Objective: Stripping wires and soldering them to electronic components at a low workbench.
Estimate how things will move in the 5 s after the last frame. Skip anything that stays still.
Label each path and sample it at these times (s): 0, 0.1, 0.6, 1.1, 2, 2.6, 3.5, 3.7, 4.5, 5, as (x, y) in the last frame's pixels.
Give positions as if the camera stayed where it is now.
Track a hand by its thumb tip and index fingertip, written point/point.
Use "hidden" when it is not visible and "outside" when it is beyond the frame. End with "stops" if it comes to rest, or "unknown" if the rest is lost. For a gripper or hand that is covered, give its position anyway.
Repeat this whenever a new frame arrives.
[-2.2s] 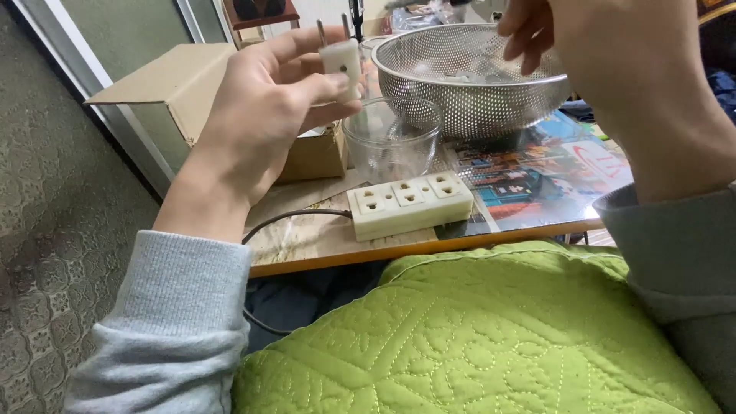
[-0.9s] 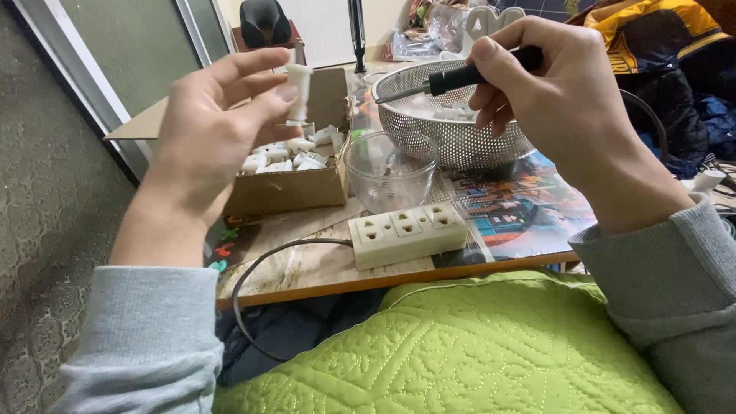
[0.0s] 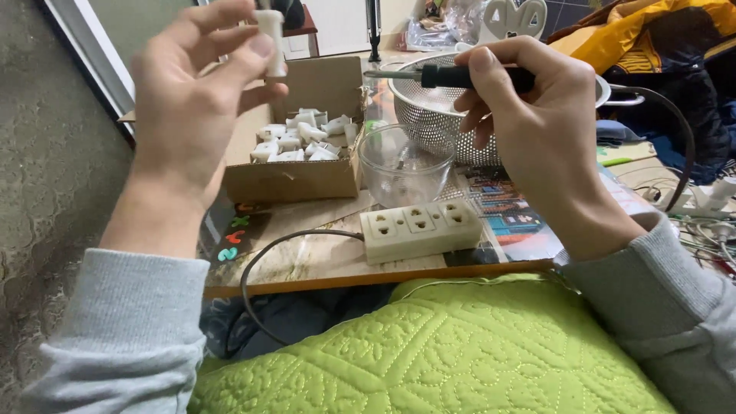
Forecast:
black-handled screwdriver: (454, 77) (454, 74) (520, 47) (496, 45) (496, 51) (501, 46) (467, 76) (468, 72) (464, 84) (456, 76)
white two-pin plug: (271, 43) (247, 32) (238, 47) (337, 31) (371, 73) (367, 80) (375, 90) (375, 85) (372, 77) (372, 85)
left hand: (263, 44)/(262, 13) (237, 37)/outside (229, 47)/(221, 17) (323, 15)/(331, 4) (360, 74)/(361, 48) (353, 80)/(363, 61) (364, 94)/(368, 83) (369, 97)/(374, 81) (368, 93)/(370, 83) (375, 99)/(377, 93)
right hand: (476, 62)/(460, 62) (475, 61)/(461, 61) (539, 27)/(534, 34) (517, 22)/(507, 31) (526, 22)/(511, 39) (533, 17)/(528, 26) (481, 53)/(484, 74) (486, 50)/(487, 64) (494, 43)/(484, 83) (484, 54)/(495, 45)

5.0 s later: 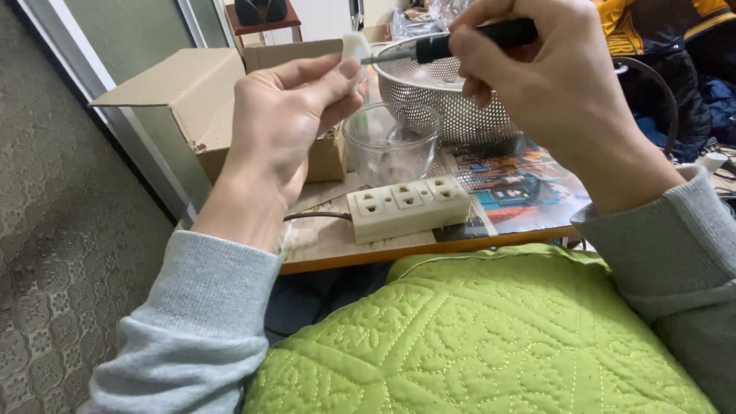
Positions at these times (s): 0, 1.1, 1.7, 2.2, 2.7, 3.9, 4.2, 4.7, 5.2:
black-handled screwdriver: (446, 45) (455, 49) (458, 45) (459, 48) (465, 48) (474, 47) (480, 50) (485, 71) (495, 50)
white two-pin plug: (357, 55) (361, 51) (363, 49) (364, 47) (370, 55) (380, 66) (384, 78) (390, 117) (389, 94)
left hand: (360, 70)/(363, 66) (357, 62)/(360, 60) (355, 58)/(360, 58) (358, 59)/(360, 57) (365, 67)/(369, 61) (372, 77)/(376, 77) (381, 77)/(383, 93) (390, 132)/(391, 102) (385, 75)/(378, 97)
right hand: (475, 18)/(487, 9) (476, 36)/outside (476, 17)/outside (485, 15)/outside (490, 14)/(472, 14) outside/(490, 16) (503, 6)/(501, 14) (503, 26)/(515, 27) outside/(532, 21)

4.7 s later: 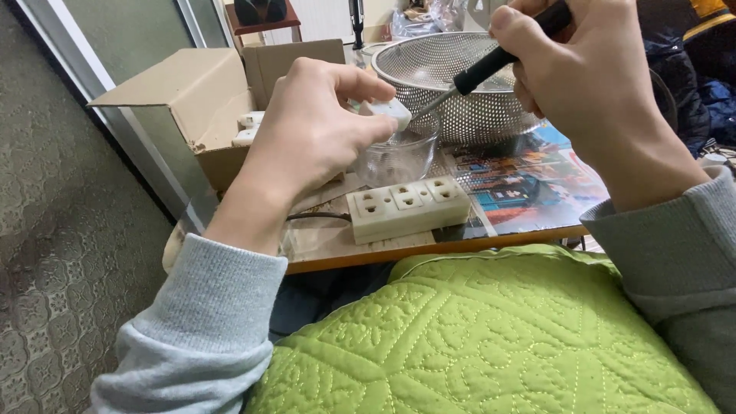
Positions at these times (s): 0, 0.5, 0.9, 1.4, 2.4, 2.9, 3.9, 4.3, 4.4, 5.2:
black-handled screwdriver: (485, 68) (495, 47) (475, 53) (476, 54) (474, 53) (468, 61) (497, 139) (460, 163) (458, 165) (457, 173)
white two-pin plug: (389, 114) (388, 90) (382, 94) (387, 115) (387, 110) (382, 112) (392, 120) (388, 122) (388, 122) (386, 165)
left hand: (389, 130)/(390, 99) (384, 72)/(377, 93) (381, 102)/(375, 75) (384, 104)/(384, 102) (393, 99)/(380, 83) (402, 106)/(376, 88) (405, 113)/(392, 105) (391, 122)/(395, 99) (399, 124)/(397, 103) (362, 88)/(376, 78)
right hand: (503, 22)/(515, 23) outside/(532, 17) (498, 7)/(503, 19) (499, 2)/(503, 14) (491, 13)/(504, 12) (489, 35)/(505, 29) (514, 125)/(522, 125) (491, 186)/(478, 164) (485, 181)/(477, 164) (488, 65)/(489, 70)

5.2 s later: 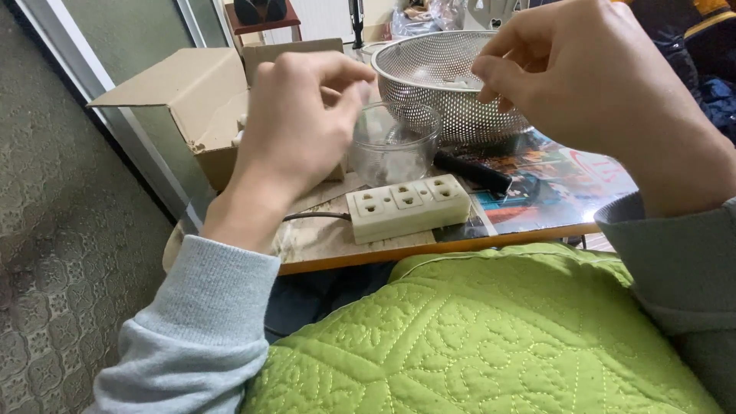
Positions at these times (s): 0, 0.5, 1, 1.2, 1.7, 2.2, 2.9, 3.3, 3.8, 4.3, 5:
white two-pin plug: (389, 163) (388, 160) (385, 124) (383, 124) (380, 174) stops
metal plug pin: hidden hidden hidden hidden hidden hidden hidden hidden hidden (389, 107) (404, 95)
metal plug pin: hidden hidden hidden hidden hidden hidden hidden hidden hidden (380, 100) (399, 96)
left hand: (365, 86)/(379, 76) (401, 186)/(419, 146) (369, 137)/(383, 119) (367, 138)/(379, 128) (375, 143)/(371, 136) (373, 189)/(379, 151) (368, 122)/(360, 144) (378, 170)/(391, 148) (386, 145)/(394, 130) (374, 100)/(379, 99) (397, 96)/(401, 96)
right hand: (491, 63)/(491, 69) (478, 66)/(481, 75) (477, 61)/(481, 64) (479, 64)/(479, 65) (478, 68)/(477, 74) (477, 69)/(475, 78) (471, 74)/(471, 85) (469, 74)/(468, 82) (471, 77)/(470, 83) (422, 102)/(418, 85) (412, 117)/(410, 105)

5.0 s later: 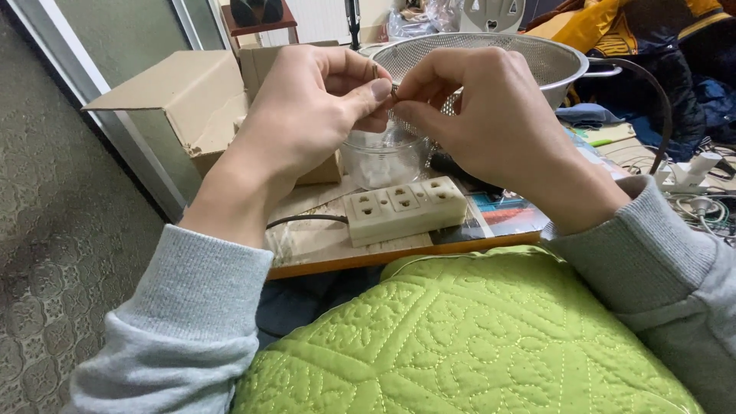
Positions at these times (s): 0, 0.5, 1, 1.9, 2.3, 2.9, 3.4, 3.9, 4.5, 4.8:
metal plug pin: (394, 91) (398, 82) (397, 89) (401, 70) (403, 69) (404, 73) (401, 80) (396, 84) (391, 65) (389, 68)
metal plug pin: (389, 92) (388, 104) (388, 102) (379, 120) (376, 127) (375, 134) (374, 139) (374, 176) stops
left hand: (387, 92)/(391, 92) (392, 100)/(402, 86) (388, 95)/(395, 95) (382, 127)/(382, 134) (372, 120)/(384, 109) (382, 129)/(377, 122) (367, 128)/(380, 122) (376, 105)/(379, 103) (395, 77)/(392, 59) (392, 79)/(394, 63)
right hand: (403, 113)/(400, 101) (398, 106)/(404, 99) (398, 110)/(400, 108) (415, 83)/(421, 92) (418, 82)/(422, 84) (420, 82)/(422, 85) (419, 84)/(422, 86) (413, 90)/(418, 95) (406, 82)/(406, 94) (404, 92)/(398, 95)

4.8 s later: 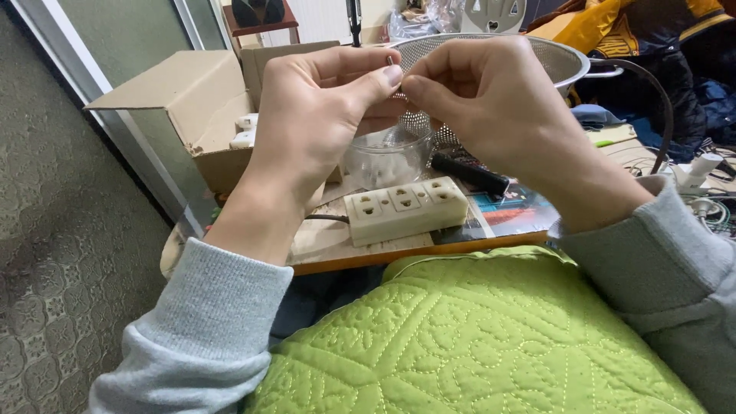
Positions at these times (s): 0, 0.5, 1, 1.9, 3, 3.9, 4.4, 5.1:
black-handled screwdriver: (459, 170) (459, 170) (474, 153) (463, 29) (459, 44) (452, 47) (453, 47) (447, 52)
metal plug pin: (392, 67) (356, 55) (363, 54) (353, 41) (348, 36) (340, 30) (342, 29) (335, 30)
left hand: (395, 77)/(397, 61) (361, 69)/(366, 53) (369, 75)/(370, 56) (358, 62)/(362, 40) (352, 61)/(355, 36) (345, 55)/(345, 32) (346, 53)/(348, 32) (339, 53)/(342, 32)
right hand: (408, 91)/(402, 94) (502, 157)/(504, 153) (497, 160)/(507, 154) outside/(497, 17) (493, 14)/outside (486, 12)/(469, 5) outside/(459, 27) outside/(455, 23)

